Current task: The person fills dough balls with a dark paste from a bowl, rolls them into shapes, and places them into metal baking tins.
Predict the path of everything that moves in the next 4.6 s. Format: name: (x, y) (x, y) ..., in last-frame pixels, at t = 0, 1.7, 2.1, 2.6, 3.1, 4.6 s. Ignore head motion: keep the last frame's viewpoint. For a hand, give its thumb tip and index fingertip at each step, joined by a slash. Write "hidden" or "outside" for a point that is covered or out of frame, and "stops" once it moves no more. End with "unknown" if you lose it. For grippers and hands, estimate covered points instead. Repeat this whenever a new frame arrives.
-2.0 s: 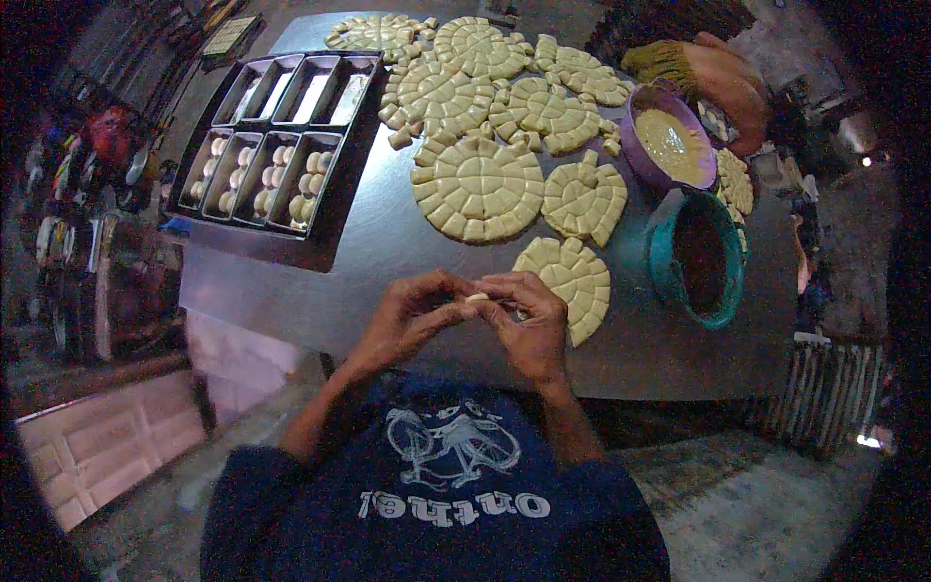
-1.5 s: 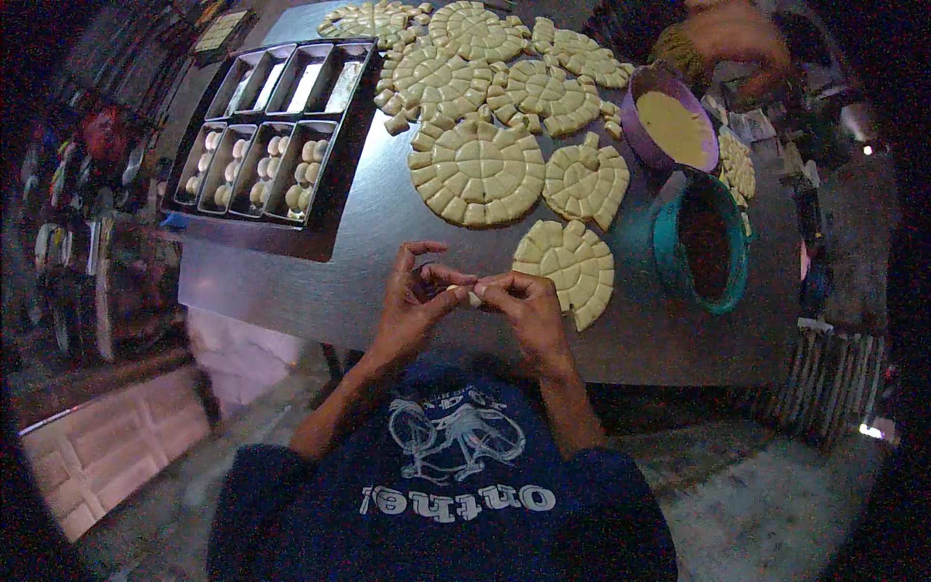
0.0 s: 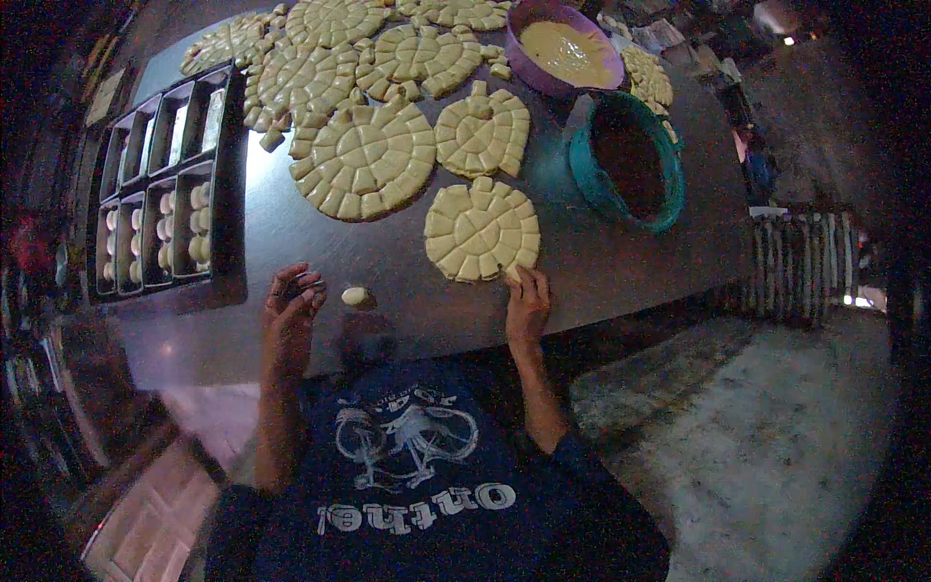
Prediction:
small dough piece: (514, 274) (571, 64) (551, 80) (548, 74) (462, 113) (277, 337)
left hand: (307, 292)/(301, 267) (413, 235)/(414, 229) (328, 253)/(331, 250) (346, 253)/(348, 251) (400, 217)/(422, 207) (276, 294)/(301, 293)
right hand: (518, 283)/(522, 271) (558, 73)/(550, 56) (542, 80)/(527, 73) (549, 73)/(534, 68) (484, 126)/(467, 76) (320, 321)/(293, 311)

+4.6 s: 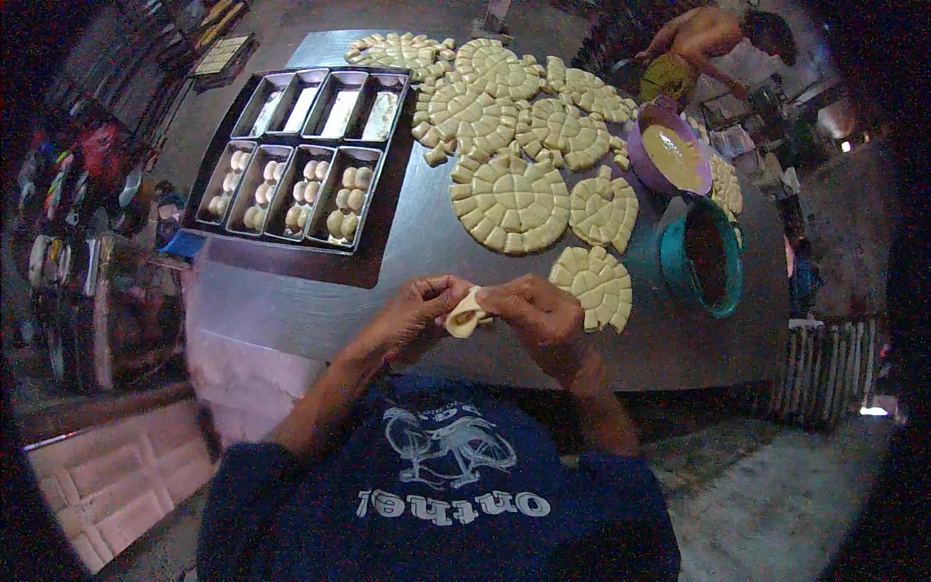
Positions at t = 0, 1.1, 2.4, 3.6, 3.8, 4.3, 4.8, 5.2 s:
small dough piece: (467, 313) (453, 289) (489, 300) (482, 301) stops
small dough piece: hidden hidden hidden (613, 329) (607, 354) (605, 365) (643, 365) (674, 364)
left hand: (461, 281)/(473, 290) (444, 286)/(456, 283) (471, 306)/(468, 249) (424, 272)/(422, 257) (433, 268)/(429, 255) (559, 318)/(557, 311) (664, 381)/(671, 362) (701, 368)/(704, 341)
right hand: (495, 314)/(487, 296) (458, 320)/(448, 301) (494, 305)/(492, 296) (615, 336)/(618, 327) (609, 365)/(610, 359) (604, 379)/(608, 359) (598, 381)/(600, 363) (653, 377)/(650, 360)

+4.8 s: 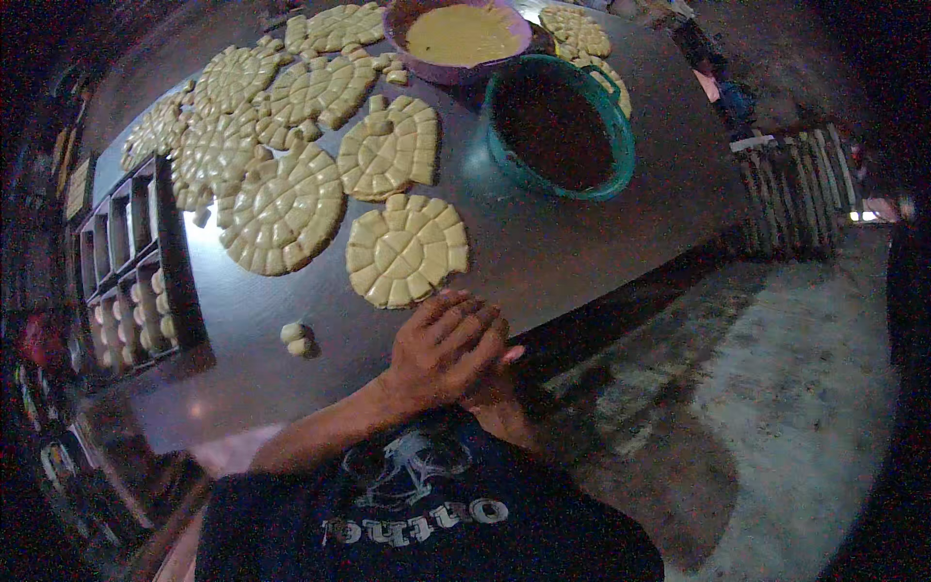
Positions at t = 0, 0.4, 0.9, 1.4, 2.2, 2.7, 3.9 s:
small dough piece: (495, 313) (544, 289) (551, 166) (555, 178) (384, 253) (232, 332) (171, 400)
left hand: (504, 349)/(496, 326) (564, 306)/(558, 263) (383, 293)/(386, 288) (398, 295)/(402, 292) (382, 292)/(403, 284) (254, 307)/(263, 303) (223, 366)/(235, 342)
right hand: (458, 351)/(457, 325) (524, 321)/(515, 299) (544, 177)/(531, 169) (548, 184)/(533, 180) (414, 268)/(412, 197) (323, 322)/(303, 302) (241, 380)/(224, 359)

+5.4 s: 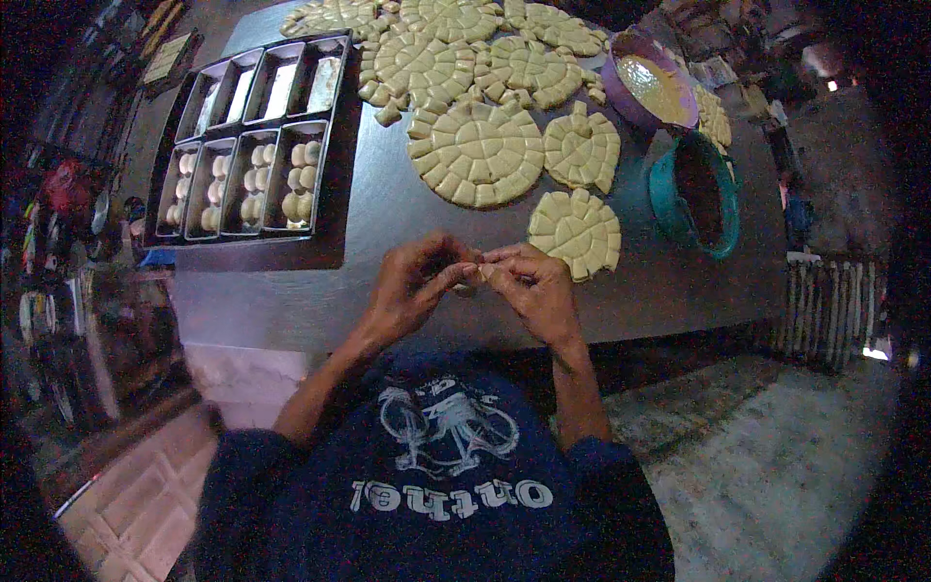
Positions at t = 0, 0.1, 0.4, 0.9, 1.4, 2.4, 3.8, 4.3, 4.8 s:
small dough piece: hidden hidden hidden hidden hidden (607, 280) (651, 224) (639, 110) (639, 111)
left hand: (471, 271)/(471, 253) (474, 268)/(472, 243) (496, 276)/(495, 215) (396, 240)/(384, 207) (396, 257)/(388, 234) (454, 246)/(451, 231) (674, 234)/(662, 198) (515, 235)/(512, 235) (513, 235)/(511, 236)
right hand: (486, 273)/(486, 269) (490, 270)/(490, 266) (497, 271)/(496, 240) (491, 280)/(483, 265) (489, 279)/(482, 266) (612, 291)/(614, 279) (643, 232)/(628, 211) (641, 105)/(627, 95) (644, 112)/(625, 104)

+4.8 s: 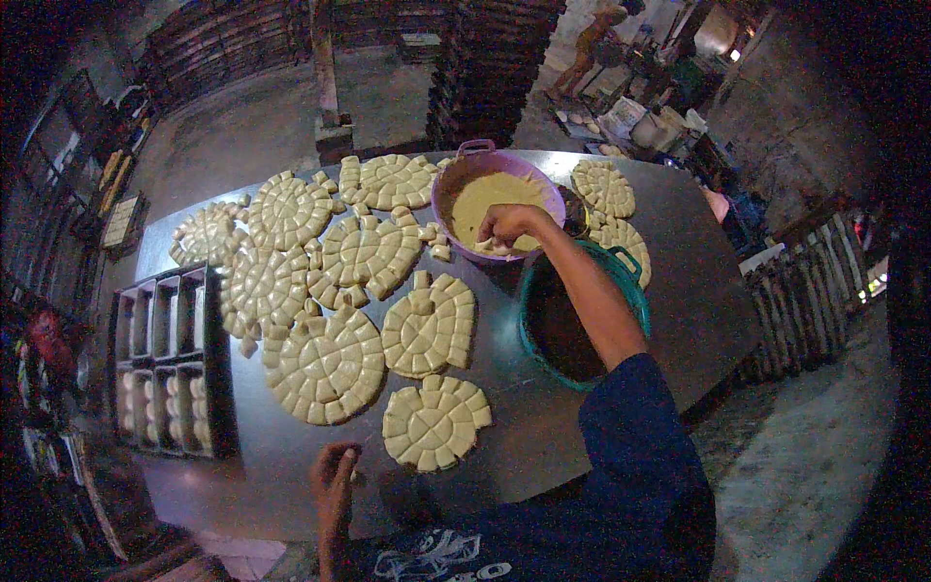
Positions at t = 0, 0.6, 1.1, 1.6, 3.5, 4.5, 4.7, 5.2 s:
small dough piece: (495, 243) (365, 411) (303, 483) (272, 525) (296, 526) (325, 521) (346, 502) (343, 488)
left hand: (349, 454)/(353, 451) (369, 433)/(391, 414) (293, 467)/(309, 456) (292, 508)/(294, 493) (315, 503)/(327, 493) (334, 523)/(314, 478) (304, 503)/(290, 473) (342, 485)/(334, 458)
right hand: (499, 242)/(479, 241) (394, 414)/(379, 344) (359, 471)/(347, 443) (329, 506)/(302, 492) (333, 500)/(318, 487) (364, 510)/(354, 494) (370, 496)/(365, 484) (361, 490)/(350, 462)

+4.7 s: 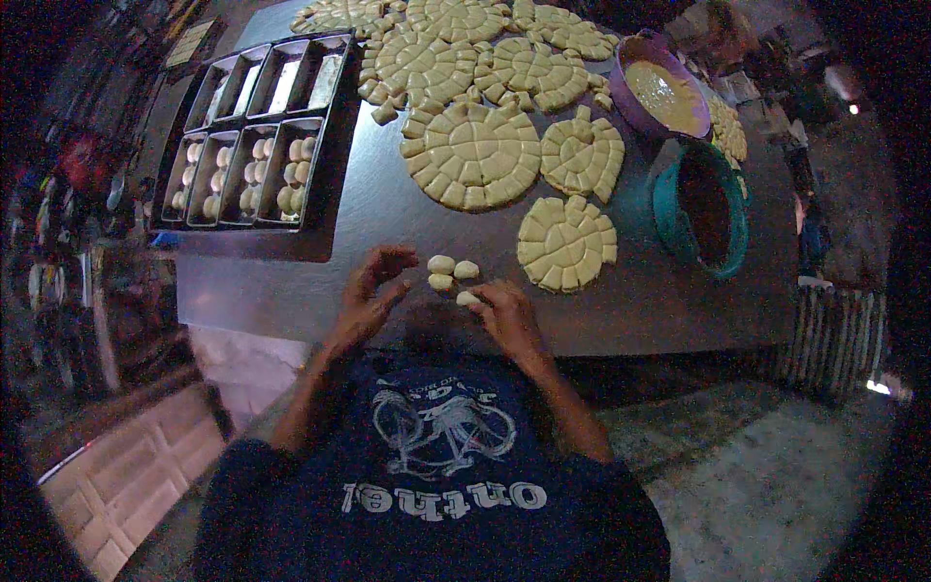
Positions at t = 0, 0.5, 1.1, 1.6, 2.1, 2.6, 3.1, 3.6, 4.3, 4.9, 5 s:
small dough piece: hidden hidden (603, 253) (596, 327) (620, 328) (650, 328) (684, 240) (694, 248) (615, 246) (524, 247) (530, 261)
left hand: (414, 291)/(412, 250) (436, 291)/(443, 256) (442, 268)/(439, 249) (504, 277)/(501, 269) (651, 329)/(658, 293) (673, 337)/(672, 304) (555, 271)/(552, 267) (566, 278)/(563, 276) (580, 243)/(594, 244) (530, 251)/(523, 240) (517, 257)/(515, 250)
right hand: (479, 304)/(477, 289) (464, 299)/(467, 261) (606, 258)/(609, 246) (600, 336)/(596, 317) (599, 324)/(594, 296) (628, 335)/(622, 315) (689, 247)/(677, 233) (695, 246)/(685, 238) (626, 269)/(634, 215) (551, 277)/(538, 255) (548, 274)/(541, 247)

